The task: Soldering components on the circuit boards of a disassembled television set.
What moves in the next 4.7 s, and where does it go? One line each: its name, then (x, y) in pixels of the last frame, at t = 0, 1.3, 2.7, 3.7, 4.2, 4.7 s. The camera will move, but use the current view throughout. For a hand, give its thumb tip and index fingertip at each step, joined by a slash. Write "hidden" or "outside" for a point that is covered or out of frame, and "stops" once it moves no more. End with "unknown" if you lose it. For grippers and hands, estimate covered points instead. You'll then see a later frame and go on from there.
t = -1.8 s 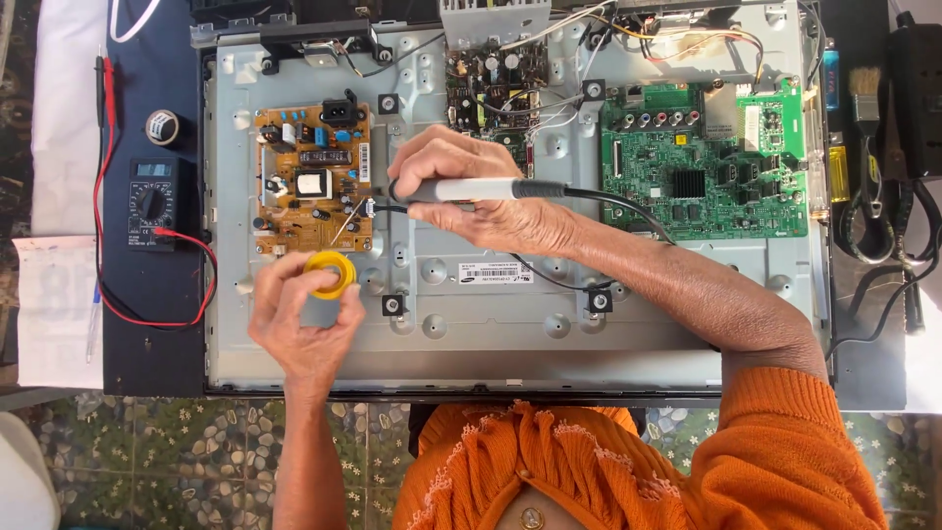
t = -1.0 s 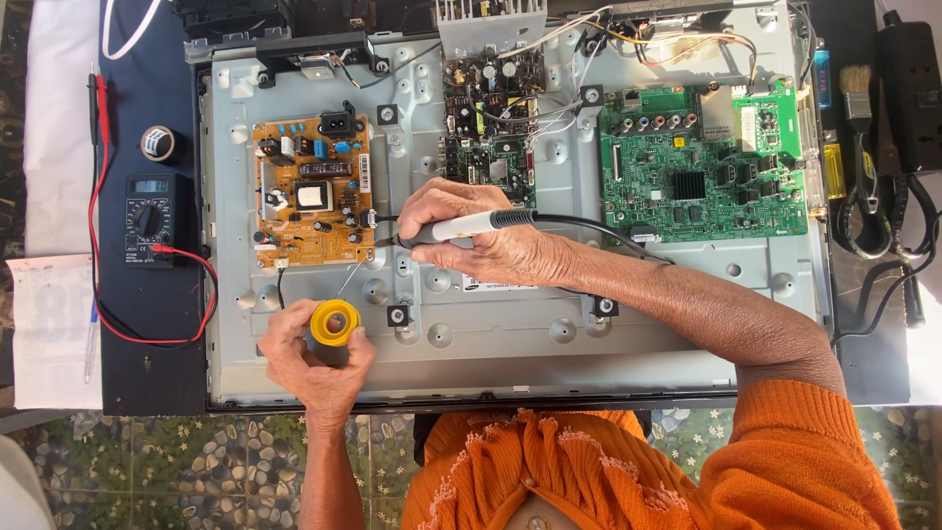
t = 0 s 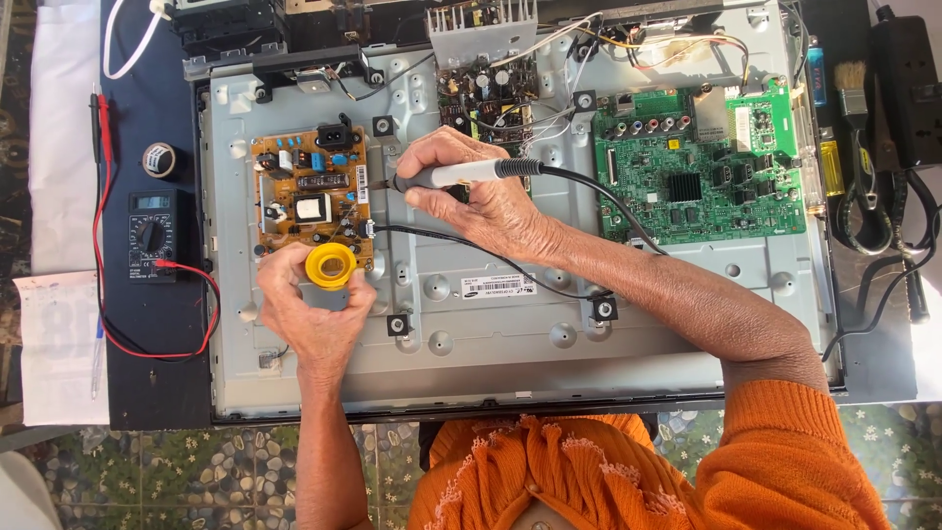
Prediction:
white and grey soldering iron: (462, 174) (448, 186) (447, 189) (444, 200) stops
yellow spool of solder wire: (330, 271) (336, 279) (348, 270) (363, 270) stops
left hand: (349, 266)/(297, 249) (354, 272)/(297, 256) (373, 266)/(307, 255) (393, 263)/(349, 260) stops
right hand: (404, 191)/(403, 174) (394, 205)/(397, 191) (395, 207)/(398, 193) (395, 214)/(395, 199) stops

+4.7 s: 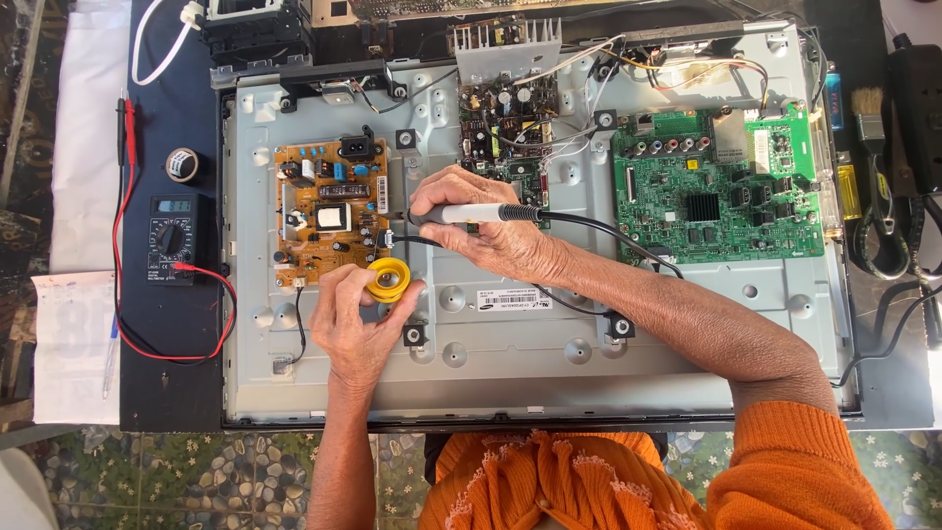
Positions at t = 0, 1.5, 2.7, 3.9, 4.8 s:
left hand: (412, 277)/(371, 273) (397, 281)/(362, 282) (398, 287)/(344, 259) stops

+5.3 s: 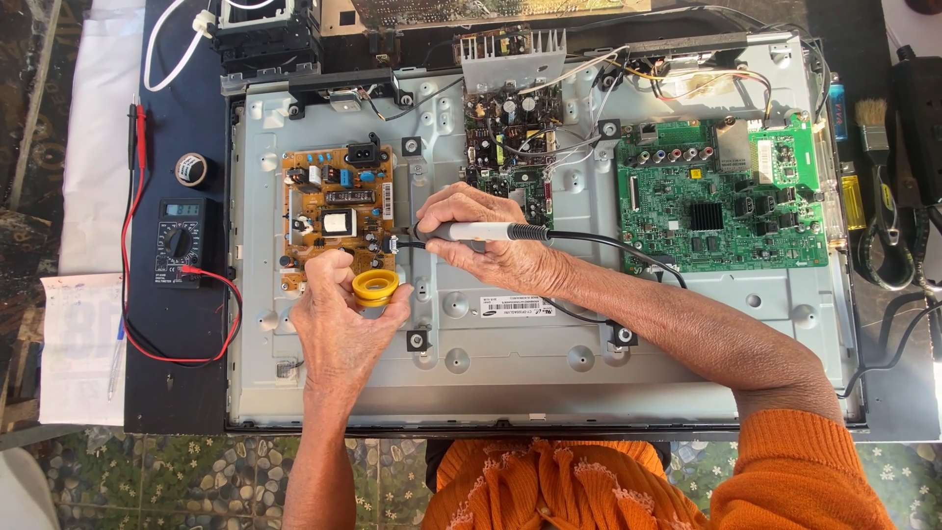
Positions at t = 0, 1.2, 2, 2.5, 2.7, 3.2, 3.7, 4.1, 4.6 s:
white and grey soldering iron: (477, 231) (476, 235) (477, 235) (477, 236) (477, 235) (480, 234) (479, 237) (482, 234) (523, 208)
yellow spool of solder wire: (374, 289) (375, 288) (374, 289) (374, 291) (374, 292) (370, 296) (371, 300) (367, 312) (325, 346)
left hand: (402, 291)/(350, 259) (398, 292)/(348, 260) (400, 292)/(351, 263) (399, 292)/(350, 266) (401, 293)/(350, 266) (393, 297)/(347, 274) (398, 300)/(350, 277) (396, 314)/(344, 295) (353, 343)/(298, 333)
right hand: (426, 239)/(425, 228) (428, 241)/(425, 230) (430, 243)/(425, 232) (429, 243)/(424, 231) (431, 241)/(426, 229) (430, 240)/(428, 227) (428, 244)/(426, 233) (434, 245)/(428, 228) (459, 228)/(450, 206)

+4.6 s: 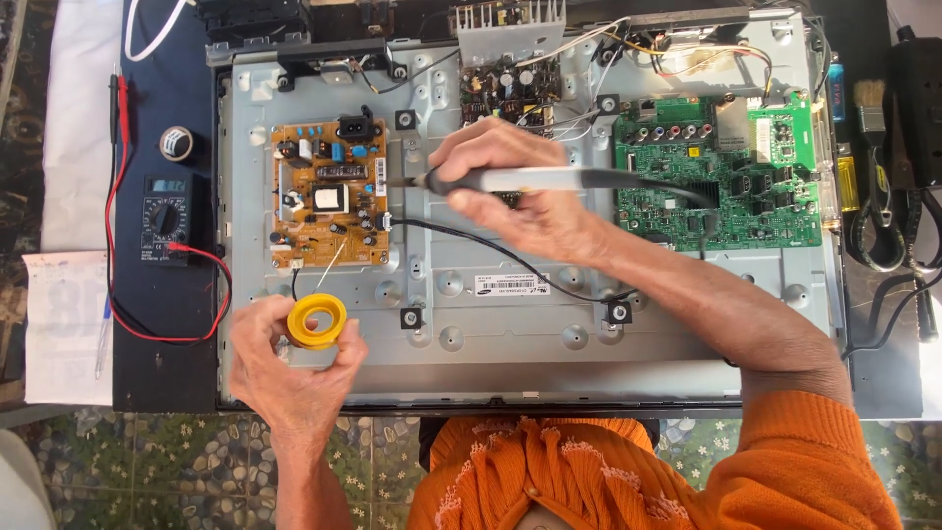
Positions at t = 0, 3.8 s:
yellow spool of solder wire: (315, 322) (256, 196)
left hand: (344, 320)/(288, 308) (229, 199)/(229, 218)
right hand: (452, 200)/(443, 177) outside

